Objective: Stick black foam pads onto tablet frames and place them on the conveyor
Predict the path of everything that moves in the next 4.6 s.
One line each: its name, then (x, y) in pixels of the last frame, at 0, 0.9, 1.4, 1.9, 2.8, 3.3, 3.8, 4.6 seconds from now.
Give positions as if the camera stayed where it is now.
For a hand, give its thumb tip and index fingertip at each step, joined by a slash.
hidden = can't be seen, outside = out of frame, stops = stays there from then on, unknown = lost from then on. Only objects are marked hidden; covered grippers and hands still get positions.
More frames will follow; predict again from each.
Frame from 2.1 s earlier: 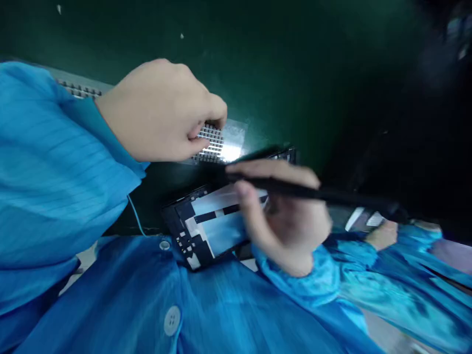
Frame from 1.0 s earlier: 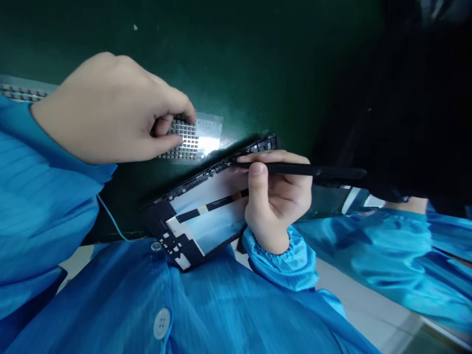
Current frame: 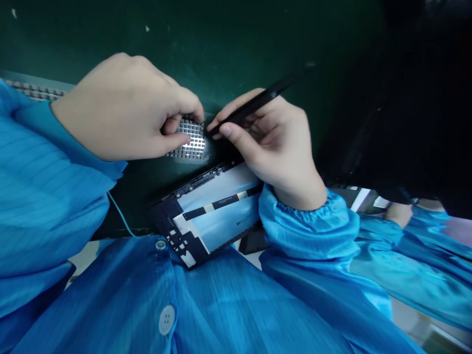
black tweezers: (258, 100) (331, 135) (253, 110) (348, 211) (270, 247) hidden hidden outside
black tablet frame: (215, 206) (215, 206) (215, 206) (241, 197) (249, 203) outside hidden hidden
left hand: (198, 129)/(193, 122) (208, 123)/(190, 120) (202, 129)/(192, 123) (228, 209)/(206, 165) (246, 220)/(229, 164) (183, 110)/(172, 77) (213, 146)/(205, 126) unknown
right hand: (216, 128)/(220, 123) (251, 144)/(253, 133) (204, 135)/(210, 129) (307, 207)/(311, 203) (262, 243)/(263, 237) unknown

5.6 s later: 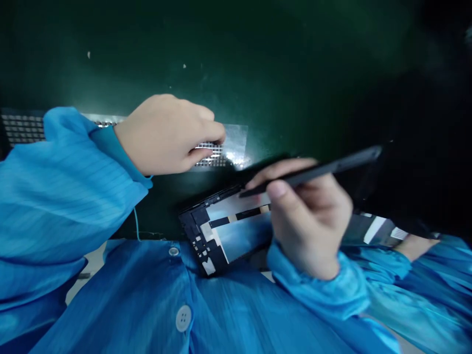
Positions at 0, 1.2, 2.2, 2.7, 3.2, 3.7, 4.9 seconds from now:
black tweezers: (313, 172) (275, 139) (276, 145) (310, 137) (333, 189) (274, 148) (386, 158)
left hand: (202, 149)/(209, 142) (210, 148)/(207, 143) (225, 146)/(206, 146) (212, 146)/(207, 145) (223, 150)/(209, 142) (212, 145)/(206, 144) (232, 159)/(201, 130)
right hand: (255, 179)/(255, 171) (233, 158)/(235, 152) (237, 168)/(237, 158) (258, 161)/(259, 153) (281, 183)/(286, 178) (231, 167)/(230, 160) (291, 155)/(295, 148)

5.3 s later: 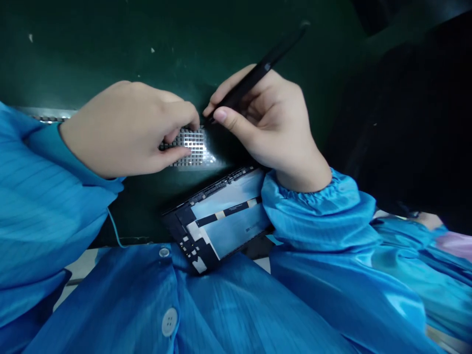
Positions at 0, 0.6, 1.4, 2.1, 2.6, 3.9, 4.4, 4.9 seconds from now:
black tweezers: (256, 75) (373, 205) (342, 243) hidden hidden (250, 80) (300, 117) (252, 220)
black tablet frame: (223, 213) (267, 207) (249, 199) hidden hidden hidden hidden hidden
black tablet frame: hidden hidden hidden hidden outside (229, 217) stops
left hand: (217, 130)/(174, 136) (219, 122)/(190, 104) (227, 229)/(206, 181) unknown
right hand: (204, 115)/(210, 108) (332, 199)/(333, 198) (307, 228)/(315, 225) unknown

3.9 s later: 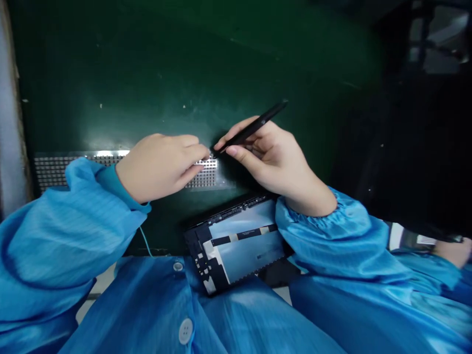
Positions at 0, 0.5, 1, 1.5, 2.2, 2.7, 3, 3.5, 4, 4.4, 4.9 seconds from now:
black tweezers: (252, 127) (293, 158) (263, 240) (257, 141) (299, 219) (276, 244) (265, 146) (268, 144) (329, 215) (304, 168) (260, 149)
left hand: (199, 163)/(198, 161) (199, 161)/(199, 157) (199, 163)/(199, 158) (197, 164)/(201, 160) (197, 165)/(205, 160) (200, 164)/(203, 159) (205, 164)/(203, 161) stops
right hand: (223, 154)/(223, 143) (241, 180)/(243, 170) (228, 233)/(230, 225) (225, 158)/(227, 151) (258, 209)/(263, 202) (237, 228)/(243, 219) (232, 167)/(234, 159) (242, 165)/(242, 157) (285, 204)/(293, 197) (257, 183)/(256, 175) (217, 171)/(225, 163)

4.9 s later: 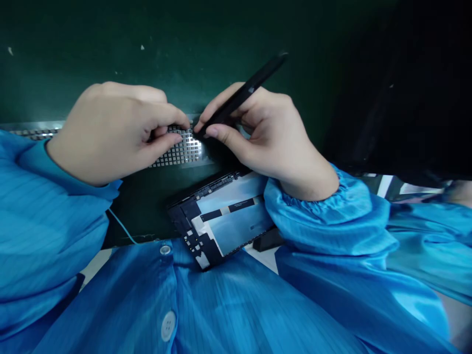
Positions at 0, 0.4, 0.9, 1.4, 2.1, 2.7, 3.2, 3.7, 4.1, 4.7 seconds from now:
black tweezers: (242, 94) (369, 155) (341, 174) (245, 99) (357, 222) (348, 239) (343, 249) (384, 237) (438, 222) hidden
black tablet frame: (227, 212) (227, 212) (227, 212) (227, 212) (263, 204) (262, 202) (330, 213) hidden hidden hidden
black tablet frame: hidden hidden hidden hidden hidden hidden outside outside hidden (237, 203)
left hand: (178, 128)/(183, 124) (185, 130)/(184, 124) (182, 131)/(186, 122) (177, 130)/(184, 126) (240, 220)/(214, 179) (255, 225)/(211, 180) (250, 211)/(224, 162) (94, 106)/(90, 82) outside (228, 170)/(211, 162)
right hand: (191, 135)/(201, 123) (306, 147)/(311, 144) (287, 162)/(293, 152) (193, 142)/(206, 124) (327, 218)/(328, 212) (308, 223)/(317, 218) (296, 216)/(313, 188) unknown

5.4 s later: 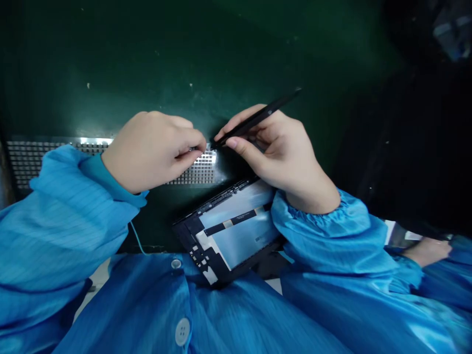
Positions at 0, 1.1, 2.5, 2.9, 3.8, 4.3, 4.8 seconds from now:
black tweezers: (258, 117) (289, 175) (265, 230) (251, 129) (328, 185) (260, 132) (286, 126)
left hand: (198, 148)/(194, 149) (197, 153)/(199, 152) (204, 151)/(198, 149) (199, 152)/(200, 152) (202, 154)/(199, 150) (202, 154)/(200, 152) (204, 159)/(202, 152)
right hand: (214, 145)/(221, 132) (221, 189)/(225, 174) (222, 215)/(224, 207) (214, 155)/(221, 142) (275, 181)/(281, 175) (224, 161)/(227, 152) (244, 149)/(244, 146)

